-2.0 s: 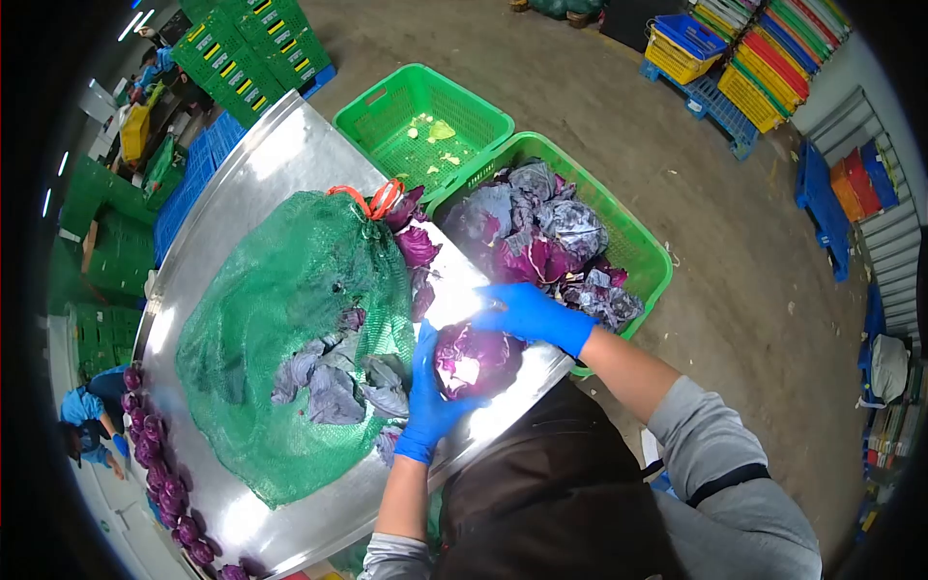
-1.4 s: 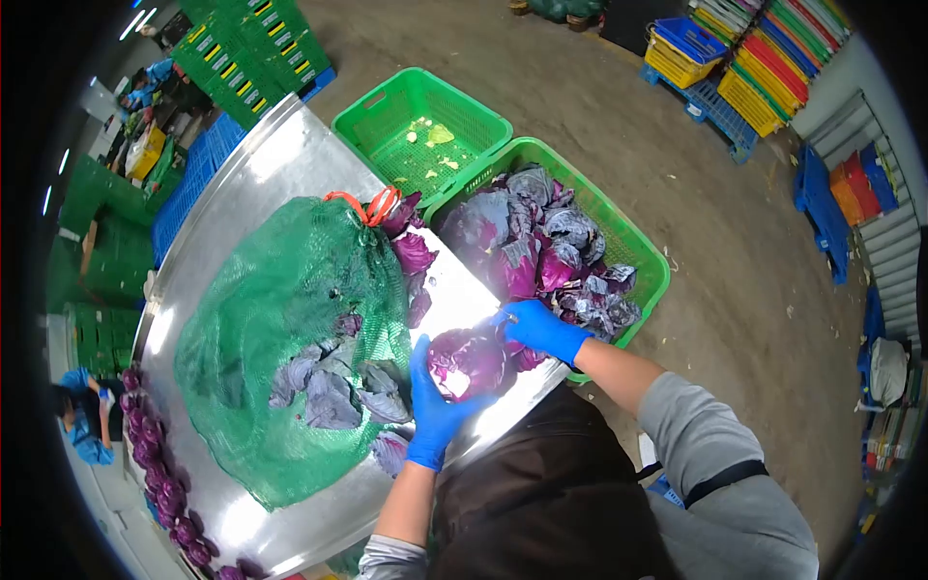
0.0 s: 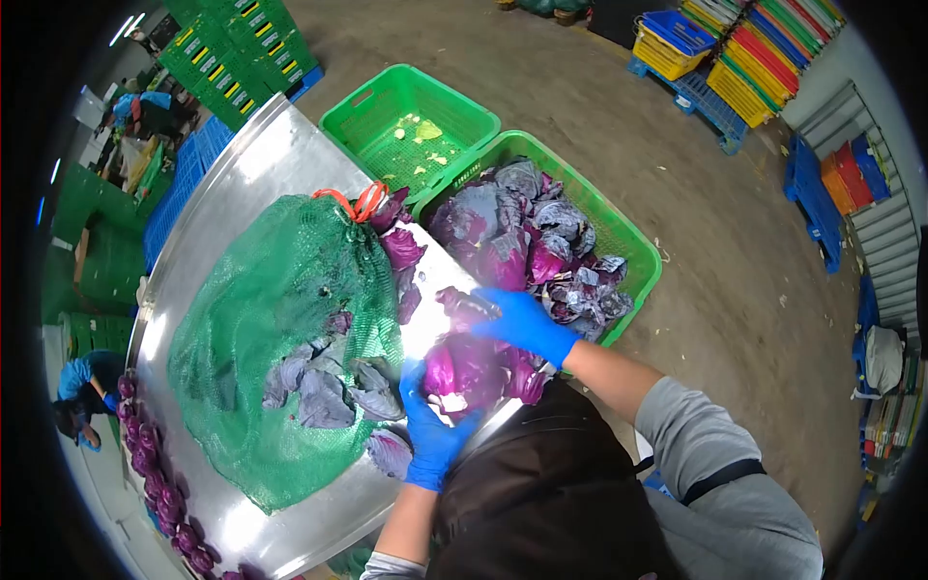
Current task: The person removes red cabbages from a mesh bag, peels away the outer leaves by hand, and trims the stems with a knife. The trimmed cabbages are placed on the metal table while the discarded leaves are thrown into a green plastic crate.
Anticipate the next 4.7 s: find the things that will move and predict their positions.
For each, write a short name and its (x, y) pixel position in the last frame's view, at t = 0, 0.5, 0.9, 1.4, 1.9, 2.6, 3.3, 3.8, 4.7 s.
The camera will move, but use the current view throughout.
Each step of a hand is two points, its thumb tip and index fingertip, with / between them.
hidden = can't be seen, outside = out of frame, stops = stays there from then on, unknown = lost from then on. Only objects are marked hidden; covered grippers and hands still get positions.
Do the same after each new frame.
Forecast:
large red cabbage: (461, 374) (428, 404) (436, 401) (426, 410) (415, 388) (440, 385) (463, 382) (458, 389) (463, 395)
curved trimming knife: (486, 307) (516, 259) hidden hidden hidden (480, 364) (505, 358) (524, 292) (512, 306)
bunch of purple cabbage leaves: (523, 374) (502, 311) (525, 296) hidden hidden hidden hidden hidden hidden
left hand: (486, 408)/(428, 366) (459, 430)/(395, 382) (461, 424)/(405, 380) (434, 415)/(399, 383) (398, 389)/(392, 365) (418, 370)/(418, 358) (430, 372)/(447, 364) (410, 379)/(437, 368) (443, 386)/(457, 374)
right hand: (476, 328)/(479, 292) (509, 284)/(517, 263) (445, 371)/(462, 374) (505, 312)/(507, 302) (510, 305)/(506, 283) (483, 393)/(473, 377) (515, 390)/(506, 373) (514, 317)/(511, 289) (507, 379)/(497, 355)

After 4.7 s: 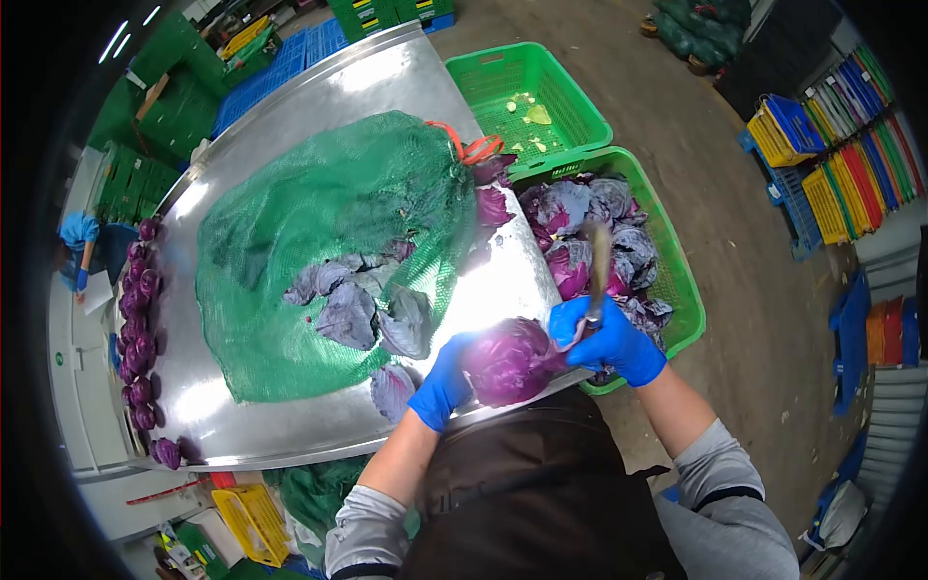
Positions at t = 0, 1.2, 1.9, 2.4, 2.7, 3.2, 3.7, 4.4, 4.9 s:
large red cabbage: (508, 362) (503, 357) (469, 364) (450, 342) (374, 371) (208, 400) hidden hidden hidden
curved trimming knife: (596, 297) (519, 404) (608, 257) (507, 307) (464, 313) (526, 320) (520, 319) (528, 326) (527, 325)
green mesh bag: (334, 254) (334, 254) (334, 254) (334, 254) (334, 254) (334, 254) (330, 252) (281, 213) (327, 249)
purple cabbage leaf: hidden (502, 415) (555, 296) (604, 306) stops
left hand: (488, 347)/(503, 341) (471, 327)/(506, 326) (448, 346)/(462, 331) (374, 329)/(429, 313) (327, 370)/(362, 344) (208, 448)/(217, 422) (252, 281)/(259, 289) (169, 196)/(154, 187) (202, 245)/(202, 244)
right hand: (563, 362)/(562, 337) (521, 422)/(503, 405) (581, 282)/(576, 258) (482, 310)/(476, 306) (455, 332)/(444, 328) (522, 298)/(520, 302) (525, 298)/(522, 303) (535, 301)/(530, 310) (536, 302)/(531, 310)

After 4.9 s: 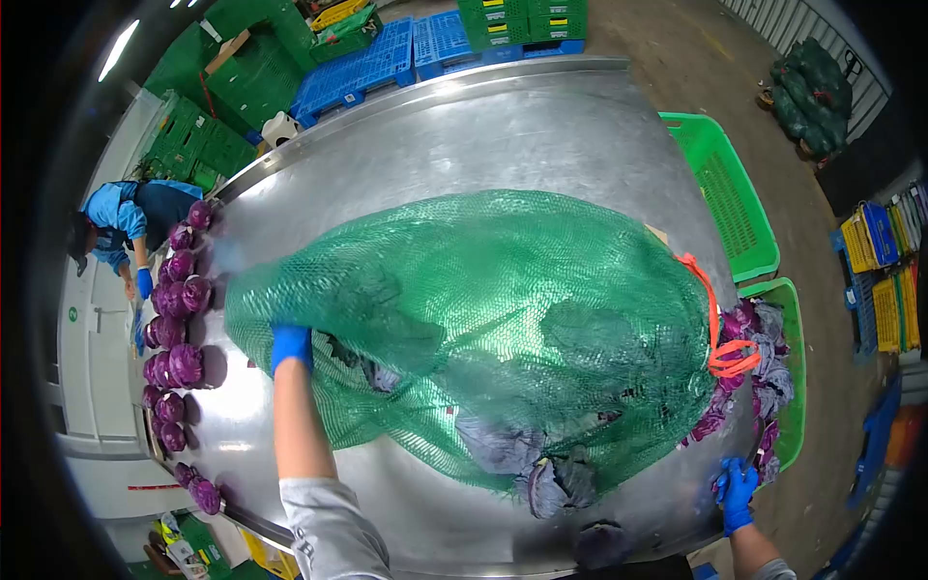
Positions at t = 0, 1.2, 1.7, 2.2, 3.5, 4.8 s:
small greyish red cabbage: hidden (612, 564) (648, 554) (648, 554) (701, 511) (727, 499)
curved trimming knife: (721, 478) (738, 454) (730, 459) (722, 464) (737, 498) (742, 512)
green mesh bag: (486, 333) (534, 395) stops
left hand: (296, 296)/(291, 287) (542, 577)/(512, 565) unknown

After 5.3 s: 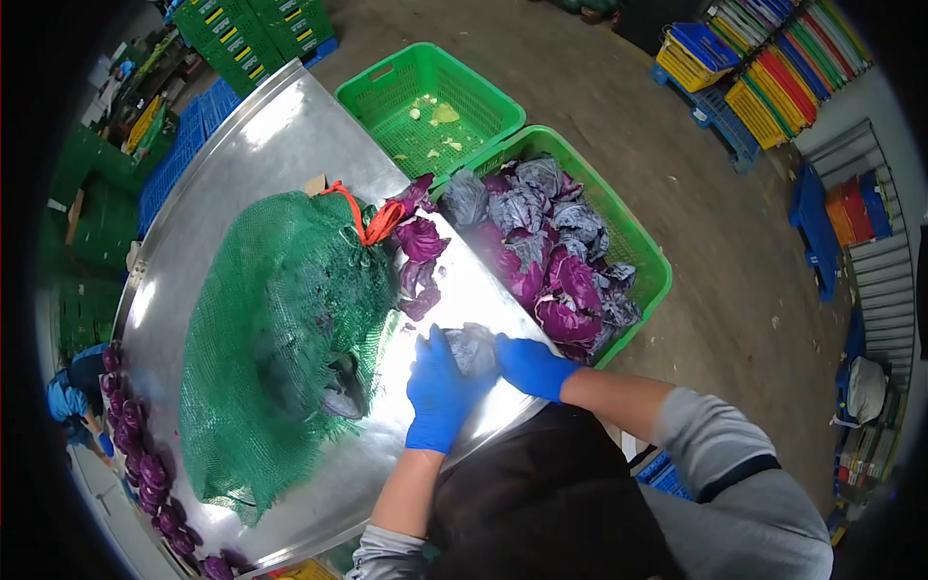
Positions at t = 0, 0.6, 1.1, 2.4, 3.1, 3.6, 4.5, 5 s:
small greyish red cabbage: (467, 357) (456, 361) (458, 371) (476, 357) (483, 374) (494, 368) (474, 370) (482, 372)
curved trimming knife: hidden hidden (522, 301) hidden (489, 346) (497, 347) (476, 360) (477, 361)
grey-purple outer cabbage leaf: hidden (475, 339) (492, 316) (547, 285) hidden hidden hidden hidden
left hand: (503, 375)/(430, 331) (470, 382)/(420, 350) (466, 395)/(428, 362) (517, 359)/(460, 327) (512, 404)/(459, 352) (502, 364)/(494, 345) (488, 365)/(480, 347) (472, 356)/(484, 352)
right hand: (500, 363)/(495, 345) (490, 358)/(474, 319) (511, 324)/(506, 299) (488, 359)/(470, 327) (488, 362)/(487, 337) (506, 367)/(502, 330) (492, 379)/(481, 346) (496, 375)/(482, 343)

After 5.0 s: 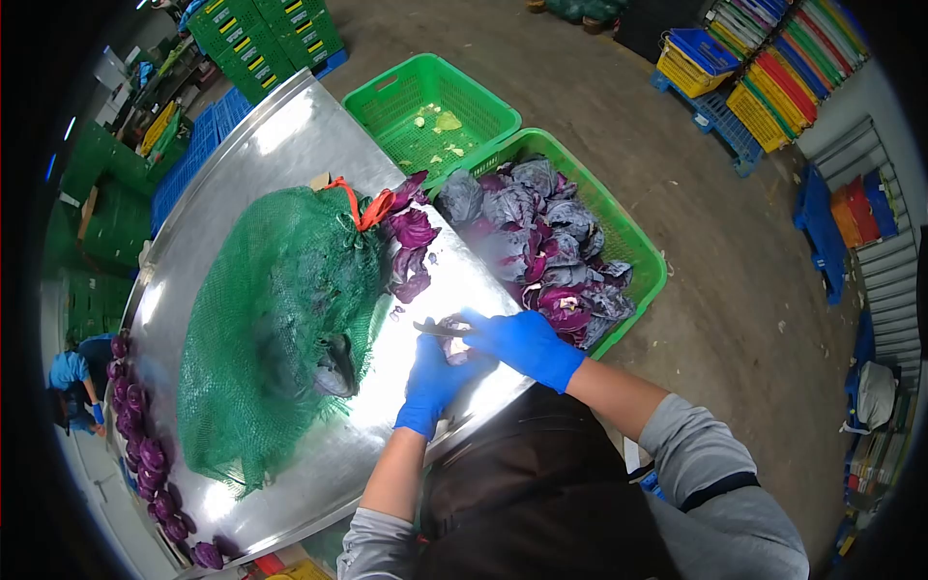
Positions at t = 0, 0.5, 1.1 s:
small greyish red cabbage: (460, 344) (460, 350) (431, 343)
curved trimming knife: (454, 332) (440, 324) (487, 316)
left hand: (449, 326)/(462, 326) (482, 374)/(435, 320) (449, 362)/(416, 318)

